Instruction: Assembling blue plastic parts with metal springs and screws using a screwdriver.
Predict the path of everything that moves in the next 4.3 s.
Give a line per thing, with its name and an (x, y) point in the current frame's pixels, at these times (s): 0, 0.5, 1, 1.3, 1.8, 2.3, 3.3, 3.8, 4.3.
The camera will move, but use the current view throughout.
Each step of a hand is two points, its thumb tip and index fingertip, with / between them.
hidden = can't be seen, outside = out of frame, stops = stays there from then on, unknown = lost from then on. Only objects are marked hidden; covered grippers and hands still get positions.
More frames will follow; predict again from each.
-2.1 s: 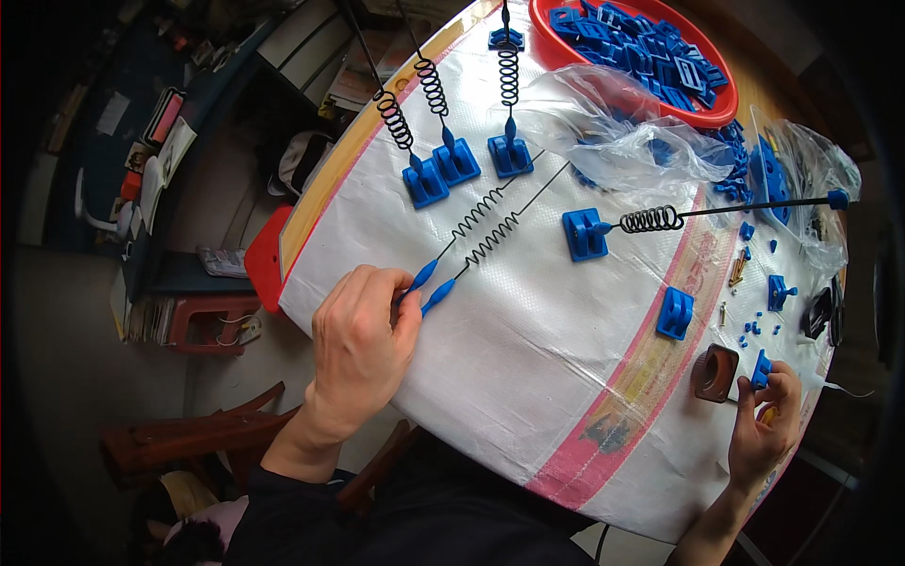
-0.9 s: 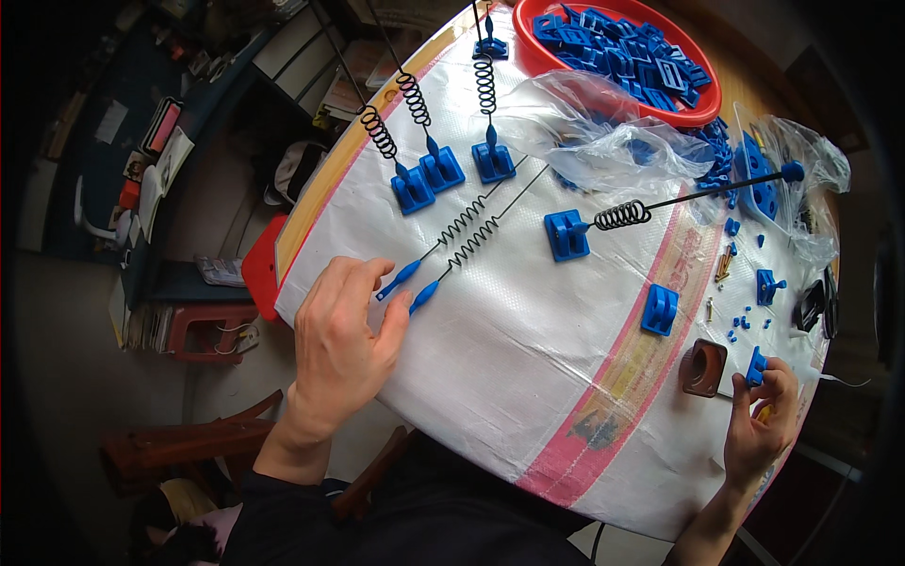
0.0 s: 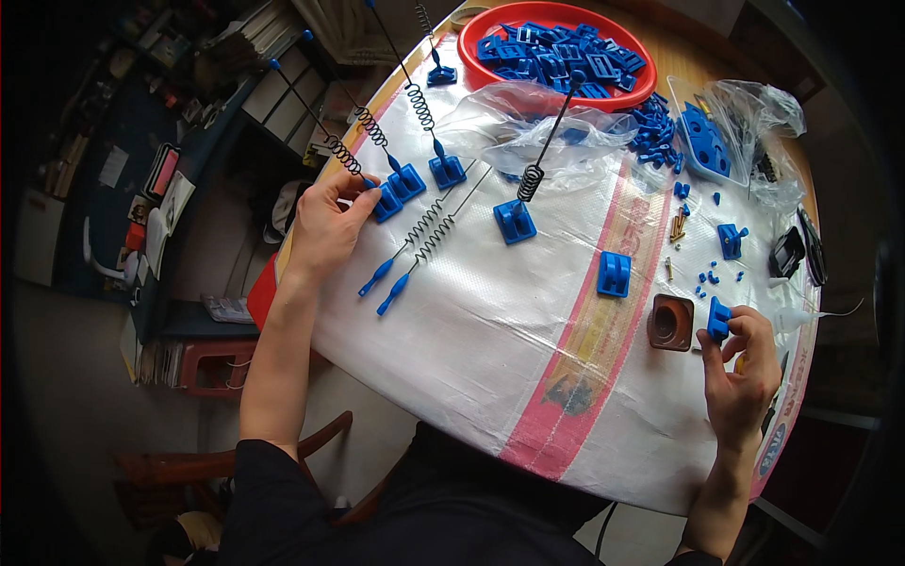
spring antenna on blue base: (519, 212) (519, 212) (514, 209) (511, 210) (522, 218) (526, 220) (518, 217) (511, 223) (502, 219)
left hand: (374, 191)/(375, 184) (392, 221)/(387, 195) (515, 203)/(515, 194) (513, 206)/(514, 191) (524, 227)/(542, 204) (526, 232)/(546, 210) (515, 222)/(535, 200) (499, 190)/(526, 197) (492, 185)/(517, 194)

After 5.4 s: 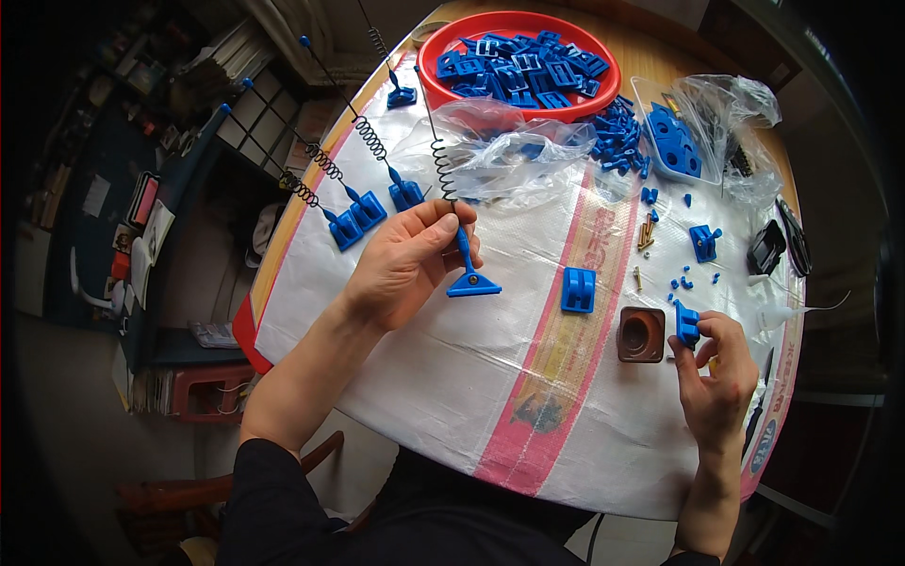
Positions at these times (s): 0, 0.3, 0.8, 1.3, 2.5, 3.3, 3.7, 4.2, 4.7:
spring antenna on blue base: (462, 243) (468, 247) (475, 251) (475, 252) (525, 291) (526, 295) (524, 298) (530, 288) (530, 289)
spring antenna on blue base: (358, 200) (358, 200) (358, 200) (358, 200) (358, 200) (358, 200) (358, 200) (358, 200) (341, 220)
blue plastic base bracket: (686, 324) (685, 324) (685, 323) hidden (682, 324) (681, 327) (677, 345) (685, 339) (685, 339)
left hand: (447, 214)/(472, 215) (450, 219)/(473, 218) (452, 223)/(473, 221) (455, 233)/(468, 223) (503, 279)/(502, 274) (509, 286)/(509, 277) (509, 283)/(509, 273) (517, 269)/(521, 270) (525, 283)/(529, 252)

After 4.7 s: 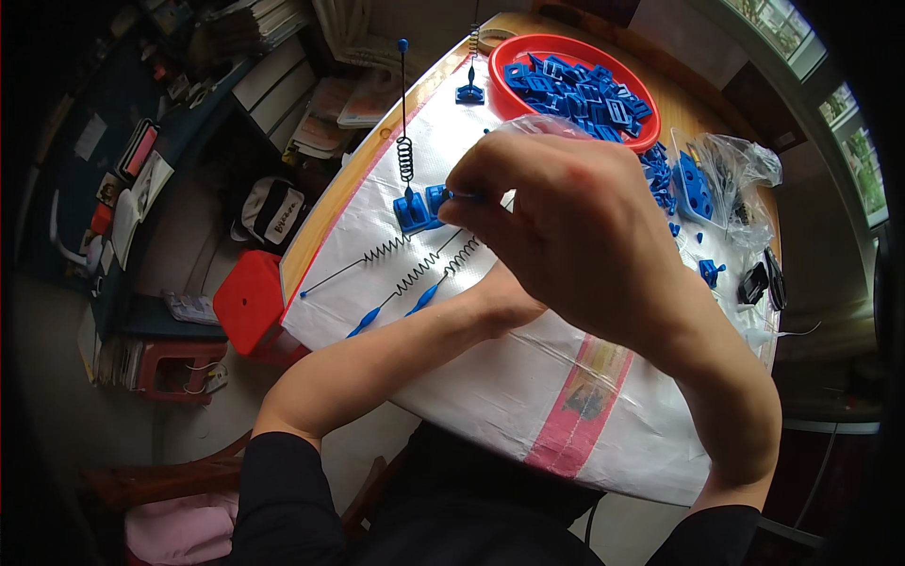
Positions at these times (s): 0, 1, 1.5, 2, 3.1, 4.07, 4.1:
spring antenna on blue base: (594, 295) (593, 296) (595, 307) (639, 353) (637, 383) (669, 359) (668, 358)
yellow-handled screwdriver: hidden (601, 149) (678, 361) (676, 417) (667, 432) (683, 419) (682, 419)
left hand: (604, 288)/(602, 263) (590, 277)/(590, 269) (598, 286)/(609, 274) (648, 342)/(652, 316) (653, 357)/(654, 338) (645, 369)/(653, 347) (643, 366)/(652, 345)
right hand: (466, 211)/(473, 186) (444, 66)/(473, 55) (628, 297)/(622, 305) (650, 357)/(642, 363) (661, 356)/(650, 365) (696, 348)/(684, 347) (694, 348)/(683, 345)

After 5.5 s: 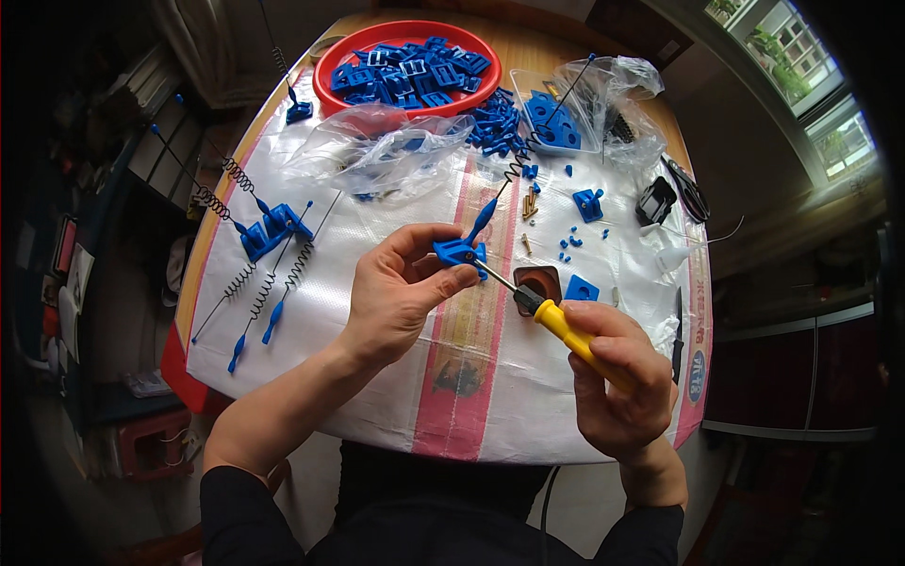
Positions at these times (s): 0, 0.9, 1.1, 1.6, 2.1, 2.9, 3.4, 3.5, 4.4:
spring antenna on blue base: (484, 216) (480, 219) (476, 216) (469, 211) (479, 220) (484, 217) (505, 267) (506, 271) (506, 286)
yellow-handled screwdriver: (552, 317) (536, 324) (525, 330) (527, 326) (537, 334) (592, 295) (579, 268) (583, 270) (580, 280)
left hand: (469, 272)/(461, 233) (468, 279)/(456, 231) (464, 278)/(452, 229) (460, 271)/(444, 223) (462, 273)/(448, 226) (464, 275)/(457, 222) (479, 305)/(494, 266) (480, 302)/(495, 267) (483, 318)/(502, 286)
right hand: (562, 354)/(596, 338) (555, 353)/(566, 321) (539, 358)/(551, 324) (524, 359)/(547, 321) (538, 357)/(540, 341) (598, 320)/(571, 298) (523, 259)/(504, 253) (525, 261)/(507, 257) (521, 272)/(503, 274)

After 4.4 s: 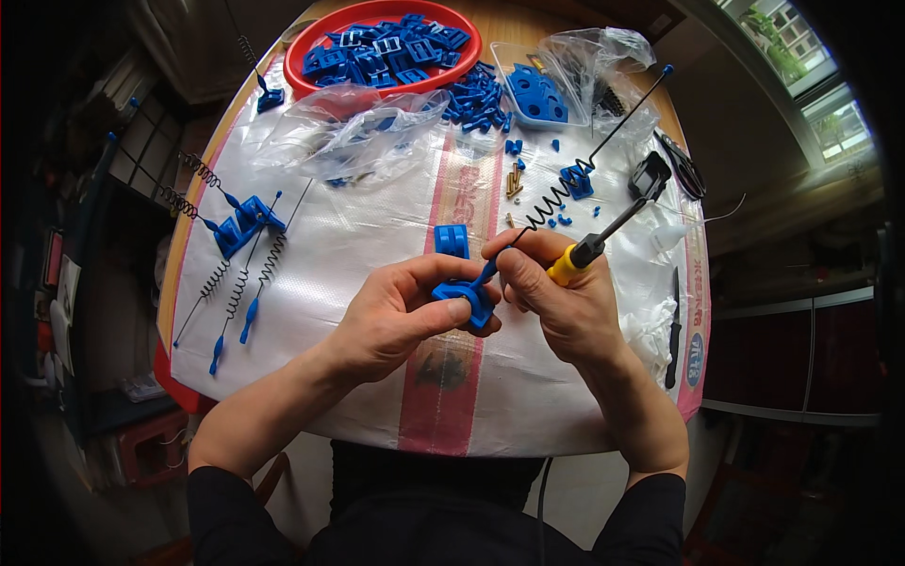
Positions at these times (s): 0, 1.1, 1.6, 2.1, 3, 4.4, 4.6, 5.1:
spring antenna on blue base: (488, 272) (474, 285) (474, 283) (476, 283) (475, 280) (381, 242) (375, 197) (380, 195)
yellow-handled screwdriver: (570, 263) (545, 263) (544, 263) (545, 263) (539, 266) (674, 287) (633, 332) (656, 321)
left hand: (465, 307)/(485, 271) (464, 294)/(482, 302) (466, 298)/(477, 311) (469, 300)/(481, 311) (467, 304)/(482, 299) (379, 204)/(401, 206) (370, 201)/(385, 179) (382, 204)/(383, 173)
right hand: (504, 256)/(485, 259) (486, 288)/(468, 280) (485, 292)/(472, 292) (487, 294)/(472, 291) (478, 281)/(468, 284) (672, 295)/(665, 292) (631, 336)/(639, 332) (655, 321)/(660, 323)

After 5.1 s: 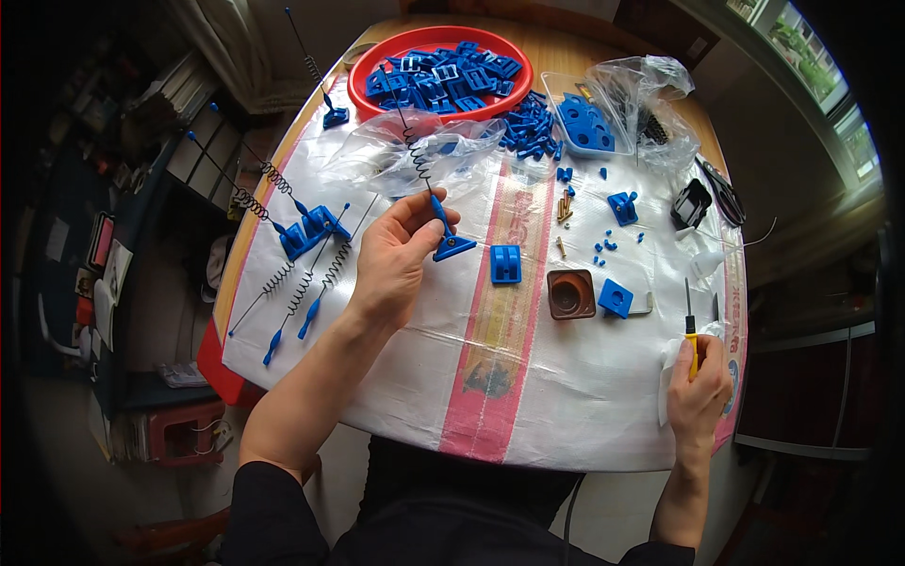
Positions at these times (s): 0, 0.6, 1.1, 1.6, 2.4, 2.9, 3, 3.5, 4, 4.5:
spring antenna on blue base: (440, 214) (197, 256) (275, 170) (305, 170) stops
spring antenna on blue base: (284, 233) (284, 233) (284, 233) (284, 233) (285, 232) (283, 212) stops
yellow-handled screwdriver: (692, 344) (662, 346) (659, 342) (658, 343) (657, 348) (657, 348) (657, 348) (657, 348) (674, 346) (677, 270)
left hand: (442, 222)/(444, 194) (196, 261)/(207, 195) (268, 160)/(272, 150) (305, 171)/(308, 155) (286, 244)/(285, 221) (285, 220)/(284, 207) (285, 220)/(283, 206) (223, 430)/(225, 365) outside (493, 263)/(496, 212)
right hand: (690, 345)/(696, 346) (661, 350)/(670, 354) (659, 346)/(677, 339) (658, 346)/(676, 341) (672, 346)/(685, 344) (673, 345)/(683, 343) (672, 346)/(682, 342) (673, 354)/(685, 347) (676, 357)/(686, 329) (680, 283)/(685, 258)

